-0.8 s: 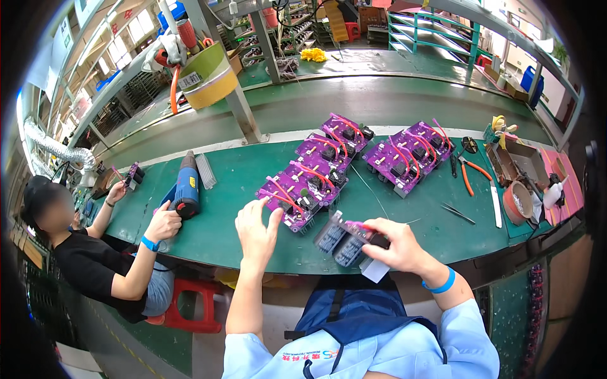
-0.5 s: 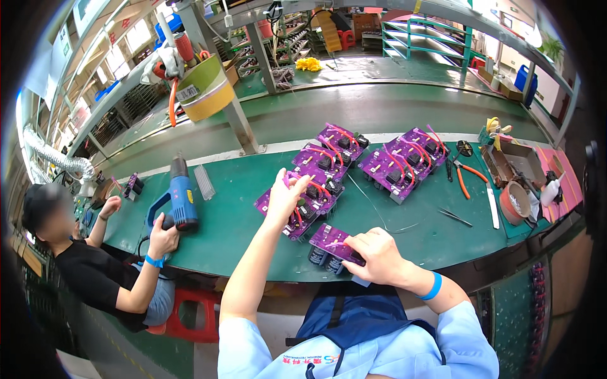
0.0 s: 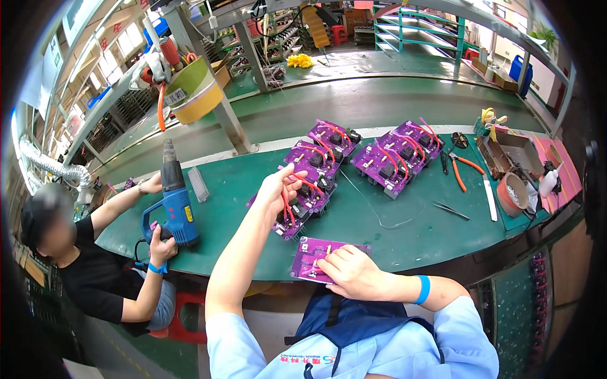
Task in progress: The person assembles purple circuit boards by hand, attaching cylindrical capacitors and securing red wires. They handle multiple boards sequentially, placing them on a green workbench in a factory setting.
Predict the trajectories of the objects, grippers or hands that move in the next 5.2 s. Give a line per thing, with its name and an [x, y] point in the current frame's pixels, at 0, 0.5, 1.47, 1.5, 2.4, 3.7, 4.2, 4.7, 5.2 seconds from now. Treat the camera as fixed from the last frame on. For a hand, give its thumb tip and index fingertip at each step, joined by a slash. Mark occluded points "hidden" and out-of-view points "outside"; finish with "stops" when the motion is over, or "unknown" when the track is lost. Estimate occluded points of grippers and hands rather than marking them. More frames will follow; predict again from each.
purple circuit board with capacitors: [324, 261] [323, 258] [310, 217] [310, 217] [306, 213] [304, 213] [299, 212] [301, 204] [309, 207]
pair of purple circuit boards with red wires: [296, 202] [269, 214] [251, 237] [253, 237] [249, 244] [252, 241] [255, 238] [258, 235] [261, 232]
left hand: [291, 162]/[298, 171] [248, 171]/[253, 182] [265, 207]/[269, 216] [267, 207]/[271, 214] [236, 211]/[244, 211] [249, 228]/[260, 238] [266, 199]/[267, 211] [283, 195]/[276, 209] [287, 201]/[283, 207]
right hand: [332, 284]/[322, 264] [336, 279]/[326, 262] [310, 212]/[314, 209] [309, 211]/[314, 209] [311, 212]/[318, 209] [329, 234]/[324, 212] [292, 202]/[295, 203] [291, 217]/[294, 209] [312, 151]/[322, 136]

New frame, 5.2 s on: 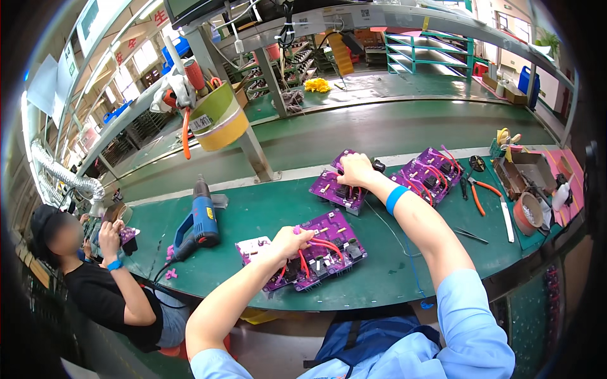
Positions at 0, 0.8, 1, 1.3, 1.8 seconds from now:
purple circuit board with capacitors: [337, 238] [336, 242] [341, 251] [342, 269] [344, 267]
pair of purple circuit boards with red wires: [288, 262] [286, 267] [288, 272] [284, 289] [295, 285]
pair of purple circuit boards with red wires: [343, 184] [338, 183] [356, 187] [455, 252] [479, 345]
left hand: [315, 232]/[310, 238] [311, 238]/[303, 253] [310, 244]/[301, 260] [310, 259]/[295, 274] [309, 263]/[292, 278]
right hand: [337, 181]/[346, 165] [321, 127]/[333, 137] [330, 120]/[351, 133] [468, 209]/[479, 215] [493, 335]/[497, 341]

